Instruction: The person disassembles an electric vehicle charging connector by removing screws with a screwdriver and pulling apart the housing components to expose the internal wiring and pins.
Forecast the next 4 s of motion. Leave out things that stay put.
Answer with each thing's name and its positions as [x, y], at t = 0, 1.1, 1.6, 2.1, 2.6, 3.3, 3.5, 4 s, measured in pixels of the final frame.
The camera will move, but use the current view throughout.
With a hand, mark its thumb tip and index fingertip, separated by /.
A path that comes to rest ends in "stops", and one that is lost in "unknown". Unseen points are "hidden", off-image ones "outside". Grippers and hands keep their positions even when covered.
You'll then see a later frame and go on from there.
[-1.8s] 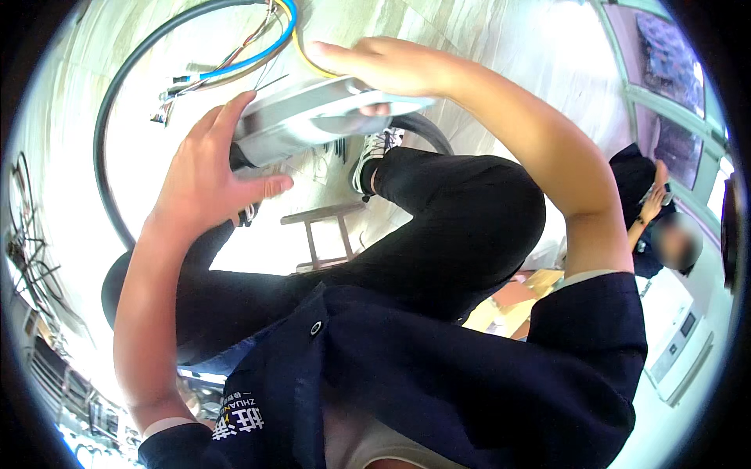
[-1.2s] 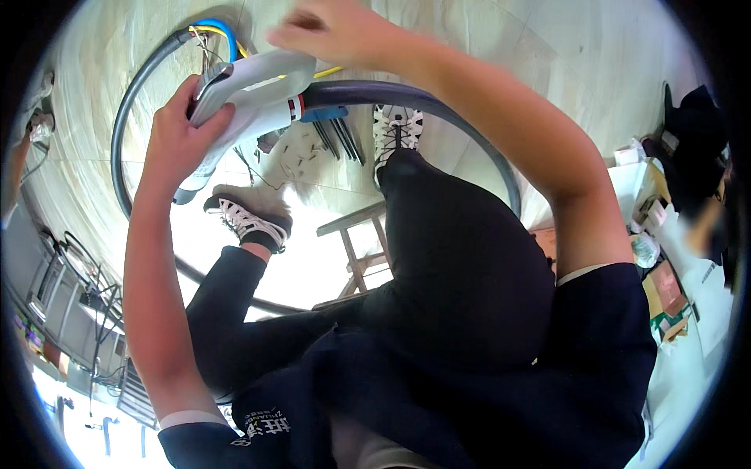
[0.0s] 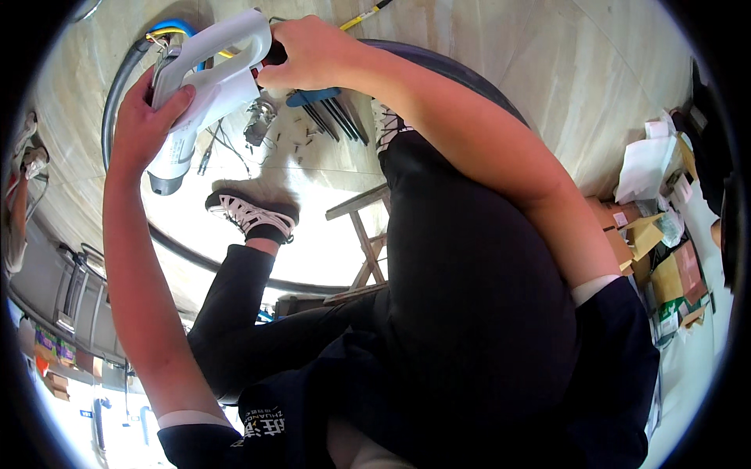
white EV charging connector with black cable: [209, 94] [214, 91] [213, 86] [214, 97] [214, 103] [213, 122] [218, 118] [219, 106]
left hand: [191, 91]/[176, 69] [201, 90]/[185, 60] [201, 81]/[189, 55] [200, 99]/[183, 68] [198, 109]/[184, 78] [191, 132]/[173, 96] [192, 128]/[174, 91] [197, 111]/[182, 82]
right hand: [265, 79]/[271, 57] [276, 69]/[260, 44] [275, 58]/[257, 54] [271, 109]/[279, 70] [273, 111]/[284, 76] [274, 106]/[279, 104] [286, 92]/[288, 97] [273, 98]/[269, 72]

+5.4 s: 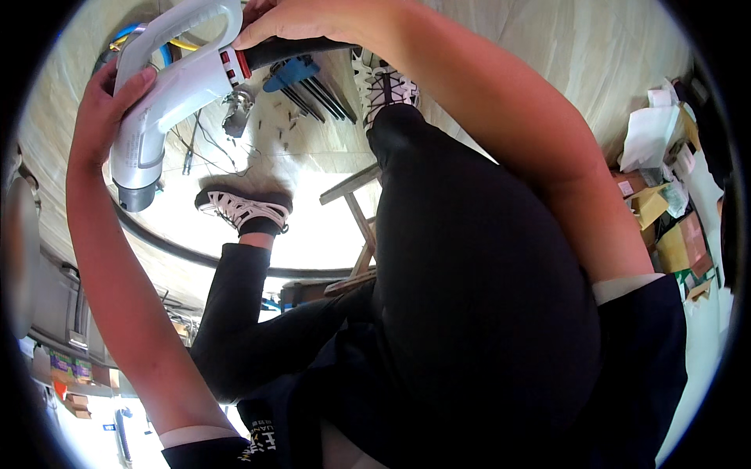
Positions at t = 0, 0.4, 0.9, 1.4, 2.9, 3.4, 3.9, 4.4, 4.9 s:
white EV charging connector with black cable: [174, 88] [173, 83] [180, 80] [189, 34] outside outside outside [194, 19] [180, 29]
long black-handled screwdriver: [192, 143] [192, 143] [192, 143] [192, 143] [192, 143] [192, 143] [186, 129] [150, 155] [177, 96]
left hand: [149, 73]/[145, 66] [149, 68]/[147, 58] [158, 65]/[156, 53] [168, 1]/outside [269, 4]/outside [303, 50]/[303, 43] [207, 109]/[200, 104] [211, 90]/[208, 79] [217, 90]/[219, 53]
right hand: [241, 41]/[247, 34] [243, 36]/[250, 36] [242, 43]/[246, 31] [270, 38]/[303, 2] [319, 2]/outside outside outside [307, 9]/outside [298, 4]/outside

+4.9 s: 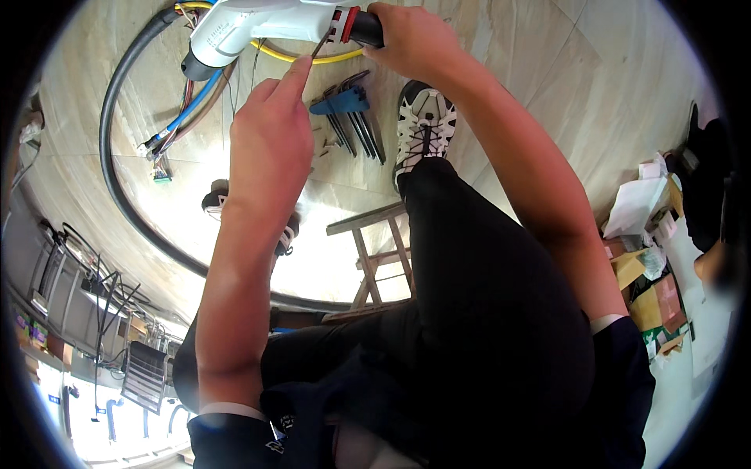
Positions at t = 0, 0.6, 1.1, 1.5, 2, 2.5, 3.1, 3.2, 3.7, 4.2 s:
white EV charging connector with black cable: [261, 20] [265, 21] [259, 28] [257, 30] [261, 32] [267, 27] [271, 33] [274, 31] [276, 40] [285, 31]
long black-handled screwdriver: [293, 88] [347, 161] [297, 96] [286, 86] [294, 99] [321, 51] [286, 175] [269, 169] [246, 144] [305, 172]
left hand: [295, 97]/[309, 61] [343, 94]/[327, 59] [296, 95]/[306, 62] [286, 92]/[305, 61] [298, 105]/[304, 71] [294, 89]/[309, 53] [317, 91]/[315, 58] [308, 94]/[314, 61] [292, 99]/[307, 70] [326, 112]/[326, 82]
right hand: [377, 41]/[383, 27] [376, 39]/[376, 28] [372, 43]/[373, 32] [375, 47]/[374, 33] [372, 58]/[363, 37] [364, 57]/[364, 33] [354, 65]/[356, 41] [358, 66]/[358, 44] [367, 70]/[358, 57] [378, 62]/[375, 35]

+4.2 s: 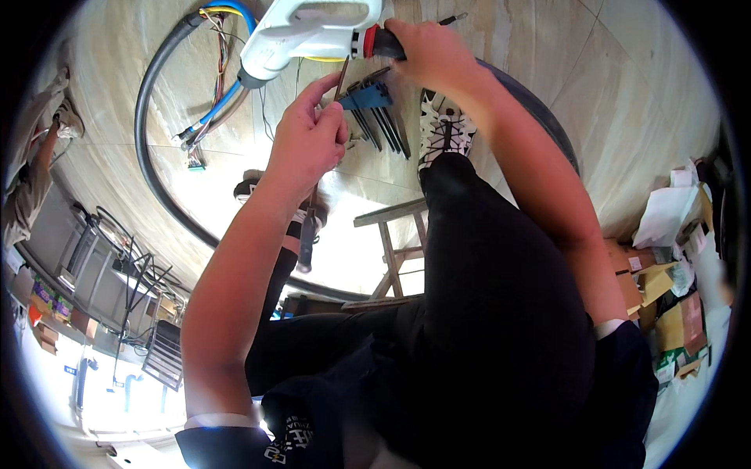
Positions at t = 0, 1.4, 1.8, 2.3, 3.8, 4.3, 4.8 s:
white EV charging connector with black cable: [305, 32] [356, 67] [352, 20] [324, 37] [326, 58] [342, 52] [341, 3]
long black-handled screwdriver: [320, 164] [289, 148] [228, 106] [252, 78] [224, 45] [206, 70] [295, 107]
left hand: [343, 108]/[344, 79] [302, 170]/[323, 157] [233, 116]/[252, 95] [312, 54]/[327, 42] [313, 46]/[319, 46] [322, 35]/[327, 23] [329, 83]/[329, 73]
right hand: [397, 59]/[393, 33] [503, 125]/[494, 130] [436, 77]/[438, 64] [399, 80]/[399, 59] [390, 87]/[389, 74] [393, 83]/[395, 71] [390, 38]/[405, 17]

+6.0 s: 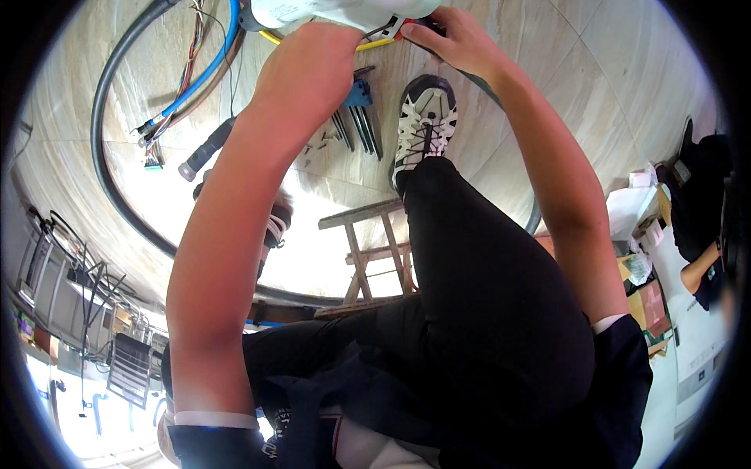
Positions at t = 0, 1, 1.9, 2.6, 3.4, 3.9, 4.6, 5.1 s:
white EV charging connector with black cable: [334, 11] [354, 14] [404, 13] [376, 11] outside outside hidden hidden
long black-handled screwdriver: [264, 100] [286, 111] [357, 73] [226, 92] [190, 129] hidden hidden hidden
left hand: [349, 45]/[347, 42] [355, 58]/[355, 57] [363, 69]/[363, 65] [237, 76]/[236, 68] [209, 87]/[209, 78] [120, 257]/[115, 229] [191, 316]/[136, 203] [218, 325]/[188, 264]
right hand: [405, 29]/[408, 29] [410, 34]/[417, 16] [416, 38]/[425, 23] [412, 37]/[424, 21] [449, 38]/[462, 33] [500, 26]/[501, 8] outside [483, 37]/outside

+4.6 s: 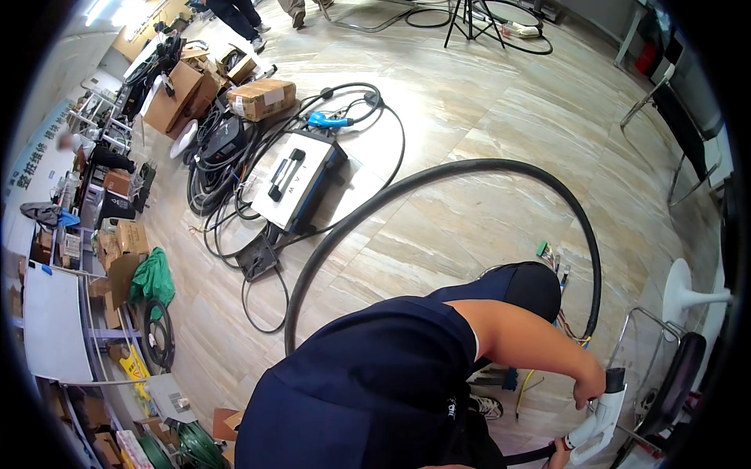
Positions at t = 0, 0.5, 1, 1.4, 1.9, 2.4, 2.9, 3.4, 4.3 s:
white EV charging connector with black cable: [598, 420] [590, 410] [599, 414] [604, 431] hidden outside outside outside outside
left hand: [574, 413]/[582, 401] [570, 416]/[571, 402] [577, 431]/[578, 417] [591, 452]/[599, 441] unknown
right hand: [553, 435]/[560, 433] [546, 436]/[551, 432] [554, 437]/[564, 435] [556, 448]/[573, 445] outside outside outside outside outside

